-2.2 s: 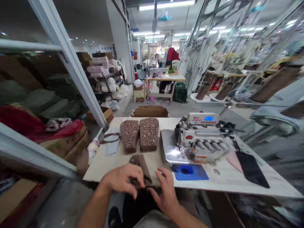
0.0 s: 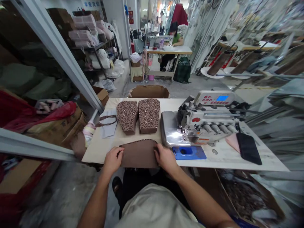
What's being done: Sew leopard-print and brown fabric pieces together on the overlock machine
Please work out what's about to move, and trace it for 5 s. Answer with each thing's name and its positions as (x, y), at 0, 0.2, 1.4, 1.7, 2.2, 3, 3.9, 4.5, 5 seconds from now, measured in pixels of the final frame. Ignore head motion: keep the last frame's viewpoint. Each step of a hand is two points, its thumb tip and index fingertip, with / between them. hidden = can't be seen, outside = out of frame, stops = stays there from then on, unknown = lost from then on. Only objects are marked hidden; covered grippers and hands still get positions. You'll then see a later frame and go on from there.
leopard-print fabric piece with brown back: (139, 154) (139, 153) (145, 157) (168, 159) (190, 163) (185, 163) (191, 152) (185, 132) (179, 129)
left hand: (122, 151)/(125, 150) (122, 151)/(125, 150) (125, 148)/(120, 145) (152, 146)/(140, 147) (179, 151)/(163, 142) (177, 143)/(180, 138) (182, 147)/(189, 145) (182, 144)/(185, 145) (185, 144)/(189, 144)
right hand: (156, 151)/(155, 148) (157, 150)/(157, 148) (161, 152)/(161, 156) (184, 157)/(182, 159) (201, 169)/(197, 164) (175, 174)/(173, 170) (183, 160)/(178, 158) (181, 148)/(177, 151) (185, 147)/(182, 149)

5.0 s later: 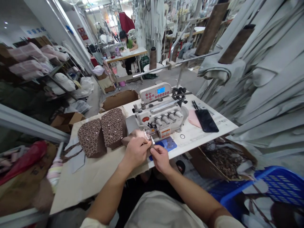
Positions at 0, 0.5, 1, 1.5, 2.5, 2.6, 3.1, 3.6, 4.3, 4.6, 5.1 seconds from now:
leopard-print fabric piece with brown back: (136, 135) (135, 134) (138, 152) (171, 156) (167, 173) (167, 171) (165, 173) (157, 177) hidden hidden hidden
leopard-print fabric piece with brown back: (90, 136) (90, 136) (90, 136) (90, 136) (90, 136) (90, 136) (90, 136) (90, 136) (86, 136) (101, 193) (114, 174)
left hand: (147, 146)/(153, 144) (134, 141)/(138, 137) (132, 159)/(130, 148) (175, 175)/(176, 157) (156, 178)/(157, 172) (156, 176)/(157, 174) (156, 182)/(155, 173) (143, 200)/(148, 188) (89, 147)/(94, 145) (94, 195)/(98, 186) (86, 181)/(96, 173)
right hand: (150, 149)/(151, 150) (151, 150)/(151, 150) (154, 154)/(156, 153) (175, 180)/(169, 170) (179, 171)/(182, 176) (178, 171)/(181, 172) (177, 167)/(175, 160) (159, 163)/(162, 148) (138, 174)/(140, 177) (119, 179)/(111, 179) (126, 184)/(131, 183)

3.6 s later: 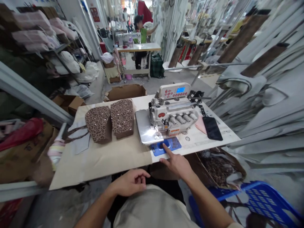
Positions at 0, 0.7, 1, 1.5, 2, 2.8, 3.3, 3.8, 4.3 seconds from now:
leopard-print fabric piece with brown back: (98, 122) (95, 120) (108, 176) (118, 161) (121, 162) hidden hidden hidden hidden
leopard-print fabric piece with brown back: (122, 115) (122, 115) (122, 115) (122, 115) (123, 116) (119, 162) (121, 162) (116, 164) (143, 158)
left hand: (146, 190)/(150, 180) (97, 131)/(101, 130) (105, 176)/(108, 169) (90, 163)/(100, 158) (124, 125)/(124, 126) (99, 166)/(103, 164) (100, 165)/(104, 163) (98, 162)/(93, 162) (122, 151)/(117, 147)
right hand: (162, 159)/(166, 146) (143, 165)/(144, 169) (124, 167)/(117, 165) (128, 173)/(133, 172) (134, 166)/(132, 166) (134, 154)/(132, 145) (137, 152)/(136, 149) (127, 151)/(127, 152) (159, 152)/(159, 154)

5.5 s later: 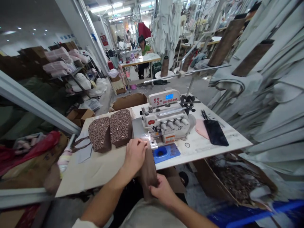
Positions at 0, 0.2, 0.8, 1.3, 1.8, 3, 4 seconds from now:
leopard-print fabric piece with brown back: (149, 170) (152, 170) (150, 160) (143, 139) (141, 138) (142, 154) (170, 179)
left hand: (144, 147)/(147, 145) (150, 158)/(156, 150) (147, 152)/(153, 146) (148, 150)/(152, 149) (149, 149)/(152, 147) (138, 162)/(140, 151) (155, 185)/(160, 180)
right hand: (147, 189)/(146, 184) (152, 191)/(149, 187) (156, 177)/(152, 173) (146, 154)/(148, 159) (150, 153)/(150, 157) (149, 173)/(149, 175) (182, 184)/(186, 188)

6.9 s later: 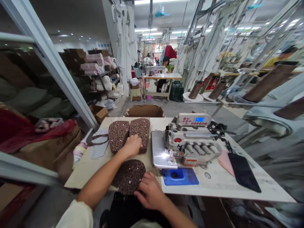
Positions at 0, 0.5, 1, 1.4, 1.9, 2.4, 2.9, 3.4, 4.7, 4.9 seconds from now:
leopard-print fabric piece with brown back: (140, 131) (131, 197) (127, 179) (127, 177) (125, 178) (139, 172) (167, 181) (174, 185) (161, 191) (166, 191)
left hand: (140, 143)/(140, 143) (121, 214)/(119, 215) (108, 172)/(111, 171) (108, 171)/(111, 169) (110, 170)/(106, 172) (117, 160)/(113, 156) (150, 162)/(142, 156) (156, 178)/(158, 169) (166, 168)/(169, 162) (168, 177)/(177, 169)
right hand: (136, 194)/(139, 193) (139, 196)/(136, 187) (143, 170)/(143, 164) (143, 166)/(144, 164) (136, 167)/(137, 166) (155, 175)/(159, 182) (187, 185)/(188, 187) (201, 187)/(201, 190) (159, 211)/(156, 207) (164, 210)/(159, 208)

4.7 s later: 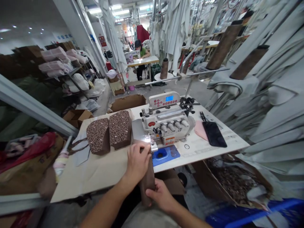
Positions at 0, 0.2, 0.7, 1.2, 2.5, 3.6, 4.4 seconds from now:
leopard-print fabric piece with brown back: (147, 174) (152, 172) (151, 162) (145, 139) (141, 149) (178, 203) (164, 183)
left hand: (147, 153)/(150, 147) (151, 161)/(156, 151) (147, 154)/(153, 150) (148, 151)/(152, 150) (136, 155)/(133, 140) (167, 215)/(169, 211) (154, 201)/(157, 189)
right hand: (145, 192)/(145, 190) (150, 190)/(148, 189) (153, 176)/(150, 174) (148, 156)/(148, 160) (153, 154)/(152, 156) (183, 190)/(183, 191) (173, 182)/(174, 186)

